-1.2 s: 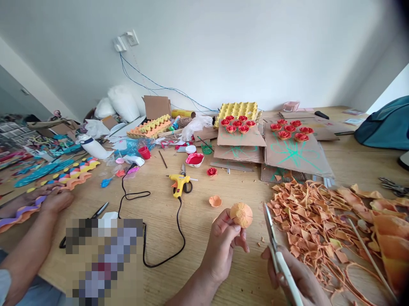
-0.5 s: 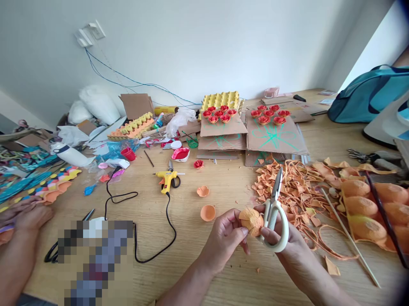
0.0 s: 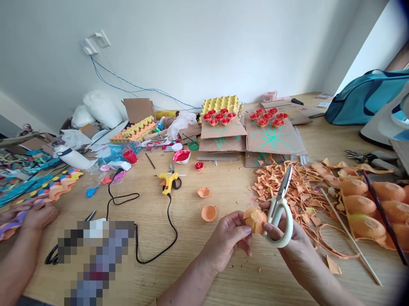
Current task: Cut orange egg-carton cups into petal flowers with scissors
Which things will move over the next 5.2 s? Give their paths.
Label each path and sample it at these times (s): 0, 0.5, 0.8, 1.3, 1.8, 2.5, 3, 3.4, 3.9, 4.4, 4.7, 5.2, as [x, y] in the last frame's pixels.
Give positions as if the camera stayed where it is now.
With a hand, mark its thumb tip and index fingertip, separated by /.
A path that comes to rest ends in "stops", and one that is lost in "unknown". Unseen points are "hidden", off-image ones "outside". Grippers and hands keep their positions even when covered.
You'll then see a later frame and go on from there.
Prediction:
white-handled scissors: [280, 204] [277, 202] [273, 204] [267, 207] [263, 208] [262, 209] [273, 199] [277, 200] [274, 203] [269, 206] [278, 200] [280, 198]
orange egg-carton cup with slits: [255, 220] [243, 209] [211, 187] [216, 193] [216, 193] [216, 193] [216, 193] [216, 193] [211, 201] [188, 198] stops
round orange egg-carton cup: [209, 213] [209, 213] [209, 213] [209, 213] [213, 210] [219, 207] [247, 211] [254, 216] [253, 221] [248, 224] [254, 215] [247, 205]
left hand: [255, 228]/[254, 228] [241, 216]/[239, 217] [210, 195]/[212, 192] [213, 199]/[216, 201] [212, 199]/[215, 198] [216, 212]/[216, 217] [242, 213]/[238, 216] [228, 209]/[229, 204] [207, 208]/[210, 210] [192, 203]/[195, 201] [246, 206]/[248, 211] [245, 211]/[247, 210]
right hand: [264, 222]/[260, 209] [261, 221]/[258, 207] [257, 222]/[256, 212] [251, 226]/[251, 214] [249, 230]/[248, 216] [248, 228]/[248, 217] [258, 215]/[257, 204] [261, 216]/[258, 206] [260, 221]/[257, 210] [255, 225]/[252, 212] [264, 215]/[261, 206] [264, 212]/[263, 203]

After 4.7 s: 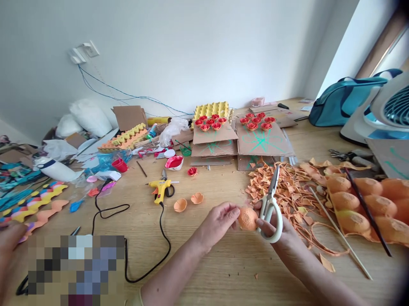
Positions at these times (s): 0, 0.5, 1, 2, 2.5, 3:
white-handled scissors: [270, 201] [272, 199] [270, 201] [256, 210] [250, 214] [251, 213]
round orange egg-carton cup: [247, 218] [241, 210] [244, 212] [221, 182] [223, 190] [223, 190]
left hand: [239, 210]/[242, 215] [238, 215]/[241, 214] [243, 218]/[245, 220] [217, 189]/[219, 192] stops

